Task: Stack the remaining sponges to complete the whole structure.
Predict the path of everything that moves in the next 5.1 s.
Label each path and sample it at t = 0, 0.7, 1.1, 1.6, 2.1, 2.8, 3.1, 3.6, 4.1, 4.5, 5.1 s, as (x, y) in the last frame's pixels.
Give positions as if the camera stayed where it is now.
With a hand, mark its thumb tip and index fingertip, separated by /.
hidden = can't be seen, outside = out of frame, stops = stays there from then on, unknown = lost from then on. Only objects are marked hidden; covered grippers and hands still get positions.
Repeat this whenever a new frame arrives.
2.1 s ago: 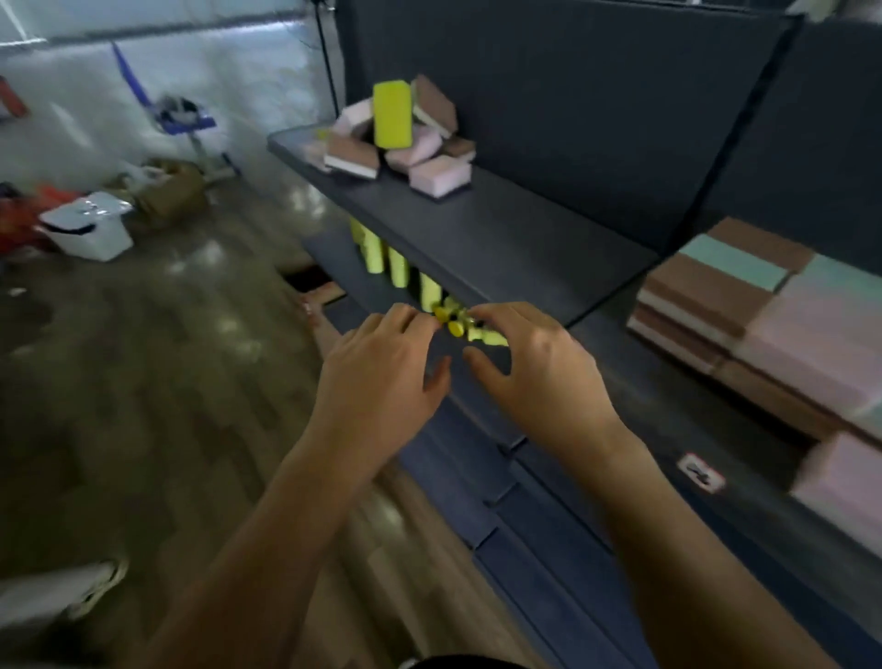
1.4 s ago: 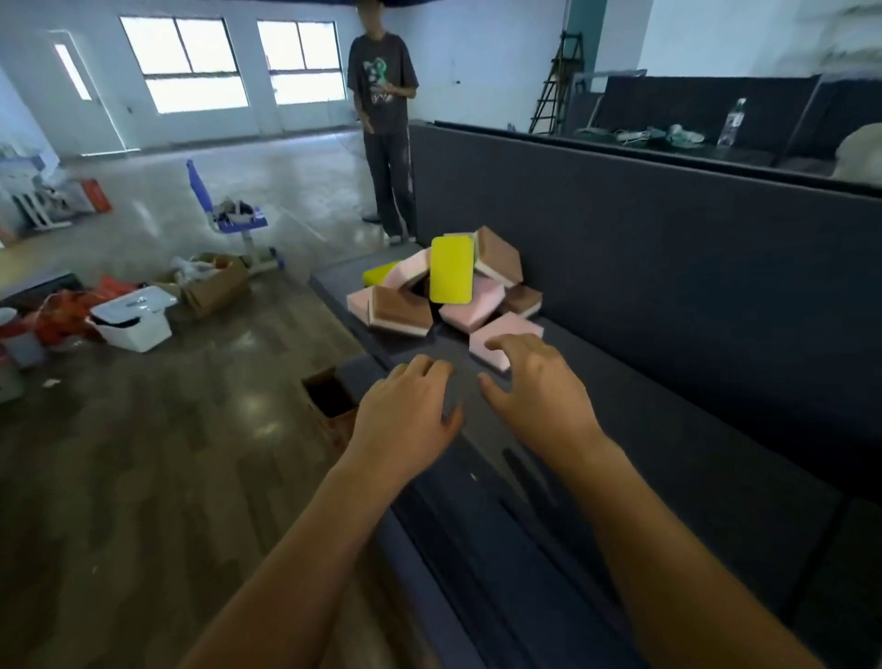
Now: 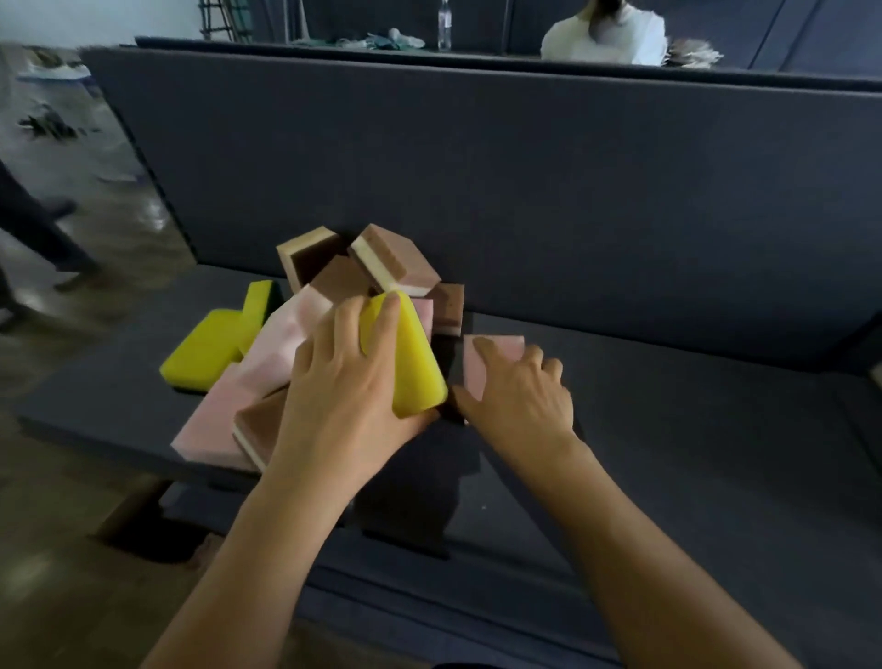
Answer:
yellow scouring sponge: (404, 353) (777, 513) outside outside outside outside stops
pink sponge: (493, 364) outside outside outside outside outside outside outside outside outside outside
left hand: (431, 412)/(390, 302) (799, 627)/(796, 445) outside outside outside outside outside outside outside outside outside
right hand: (450, 385)/(480, 341) (866, 580)/outside outside outside outside outside outside outside outside outside outside

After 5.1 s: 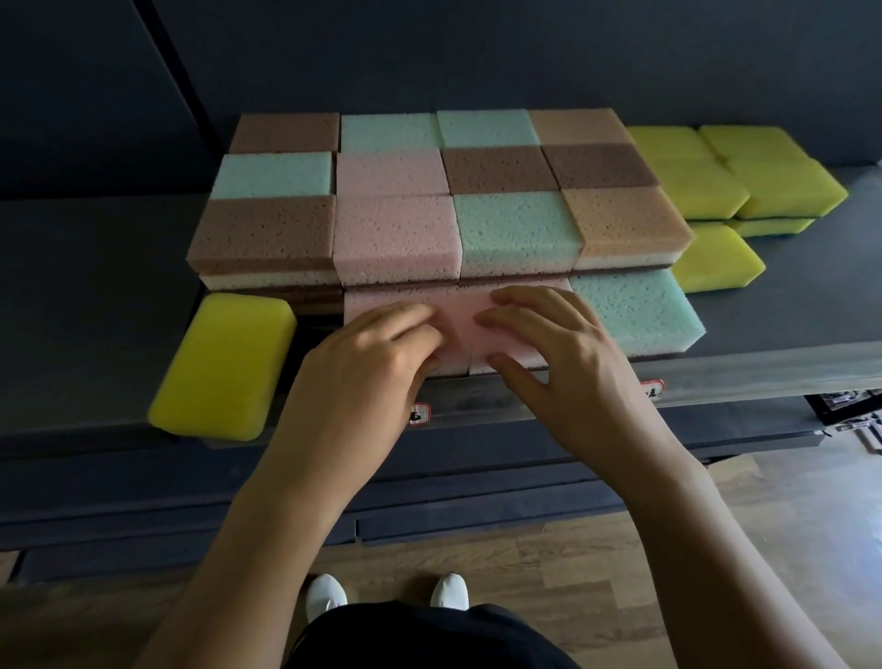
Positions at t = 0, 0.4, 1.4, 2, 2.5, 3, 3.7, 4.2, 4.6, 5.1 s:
yellow scouring sponge: (223, 364) (223, 364) (247, 404) (671, 405) outside outside (848, 270) (844, 254) (827, 239) (854, 234)
left hand: (422, 361)/(436, 342) (363, 381)/(353, 332) (236, 472)/(262, 388) (649, 470)/(675, 377) (863, 409)/(861, 323) outside/(878, 251) (744, 301)/(739, 256) (706, 288)/(740, 251) (703, 287)/(736, 247) (752, 306)/(749, 261)
right hand: (494, 357)/(485, 317) (423, 353)/(418, 304) (310, 430)/(324, 349) (665, 456)/(708, 346) (863, 415)/outside (863, 336)/(856, 277) (821, 309)/(811, 262) (806, 294)/(792, 258) (790, 278)/(769, 245) (807, 280)/(784, 247)

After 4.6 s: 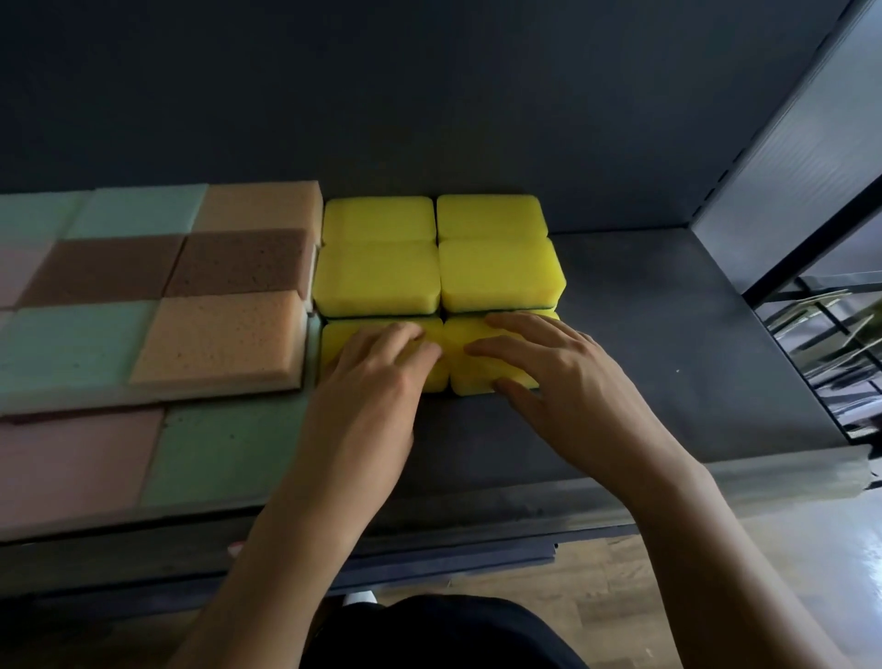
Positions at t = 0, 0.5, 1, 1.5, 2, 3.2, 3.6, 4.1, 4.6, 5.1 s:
left hand: (392, 397)/(429, 349) (432, 426)/(434, 370) (201, 527)/(186, 473) outside outside outside outside outside outside outside
right hand: (498, 386)/(473, 346) (497, 395)/(478, 352) (272, 470)/(234, 433) outside outside outside outside outside outside outside

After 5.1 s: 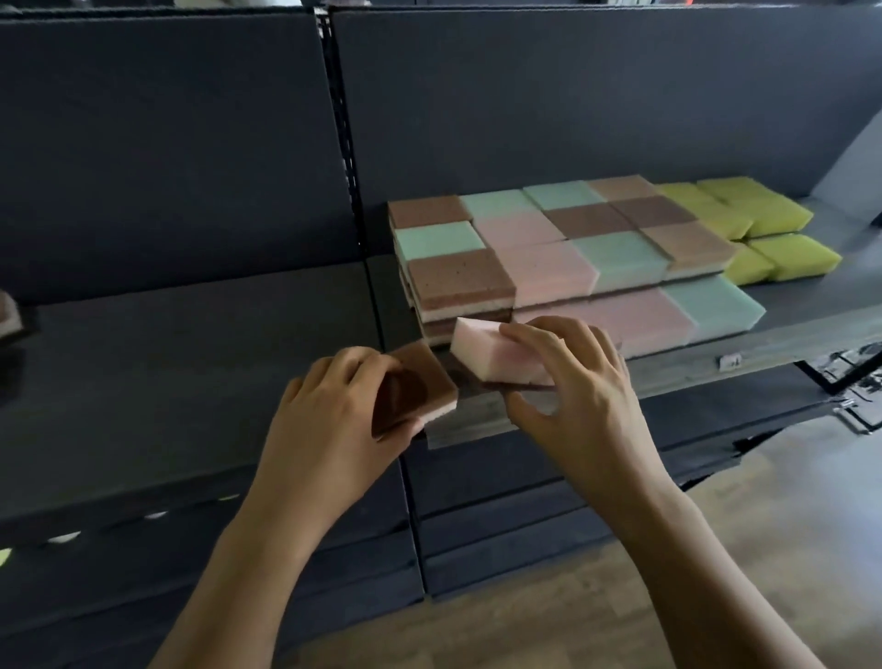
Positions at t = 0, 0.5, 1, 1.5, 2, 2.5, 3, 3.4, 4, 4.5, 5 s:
pink sponge: (502, 353) (454, 339) (458, 354) (498, 381) (494, 365) (496, 361) (489, 349) (483, 351) stops
brown and white sponge: (412, 386) (378, 371) (357, 376) (357, 376) (357, 376) (357, 376) (357, 376) (357, 376) (369, 373) (363, 357) (502, 324)
left hand: (419, 425)/(401, 369) (389, 397)/(375, 342) (440, 398)/(435, 324) (481, 431)/(478, 353) (479, 419)/(480, 356) (492, 416)/(494, 352) (493, 381)/(500, 350) (487, 382)/(494, 359) (395, 404)/(351, 341) (367, 397)/(343, 326) (489, 365)/(451, 278)
right hand: (509, 397)/(513, 328) (461, 381)/(458, 316) (454, 401)/(455, 339) (492, 427)/(505, 334) (549, 369)/(540, 326) (554, 360)/(535, 339) (552, 366)/(538, 336) (552, 367)/(539, 337) (441, 361)/(427, 333) (384, 396)/(368, 314) (513, 364)/(506, 290)

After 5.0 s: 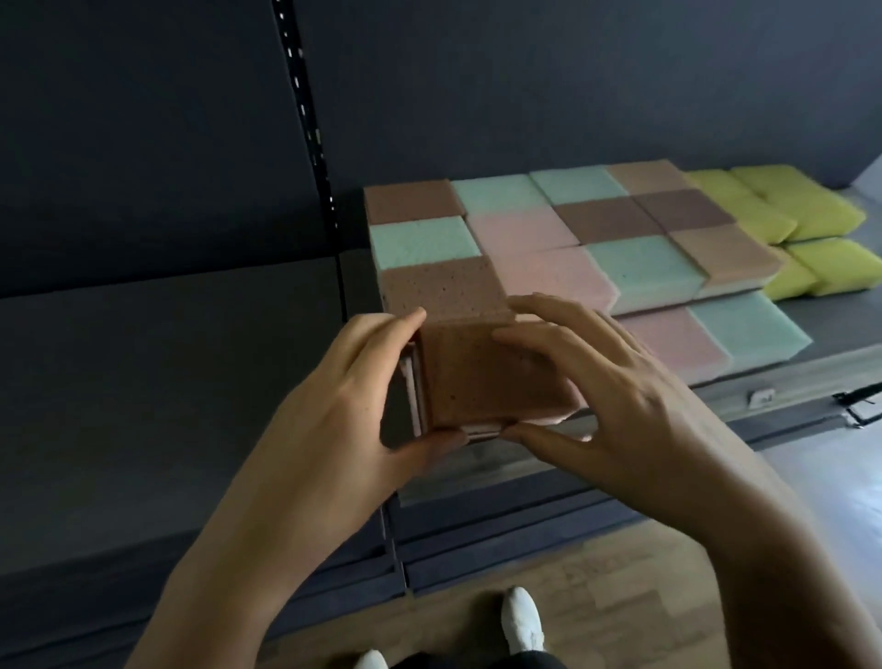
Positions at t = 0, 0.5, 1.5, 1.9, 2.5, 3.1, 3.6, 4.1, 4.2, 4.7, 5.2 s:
brown and white sponge: (493, 377) (733, 338) (759, 312) (763, 310) stops
left hand: (474, 445)/(428, 313) (754, 394)/(702, 291) (703, 323)/(692, 291) (689, 347)/(688, 299) (704, 326)/(690, 292) (184, 595)/(141, 554) outside outside outside outside outside
right hand: (506, 433)/(501, 330) (727, 390)/(714, 309) (765, 357)/(745, 287) (769, 352)/(753, 287) (763, 348)/(749, 280) (246, 544)/(174, 482) outside outside outside outside outside

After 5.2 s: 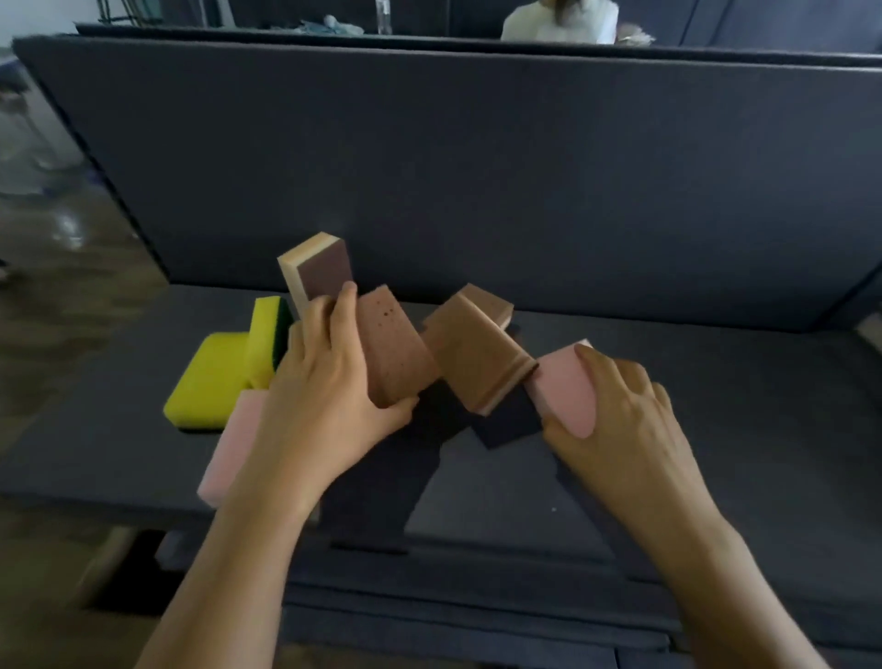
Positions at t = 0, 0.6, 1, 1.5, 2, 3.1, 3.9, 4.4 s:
pink sponge: (566, 389) (879, 479) outside outside outside outside outside outside
brown and white sponge: (391, 346) (743, 429) outside outside outside stops
left hand: (414, 405)/(346, 288) (792, 506)/(731, 333) outside outside outside outside outside outside
right hand: (546, 414)/(580, 339) (864, 538)/outside outside outside outside outside outside outside

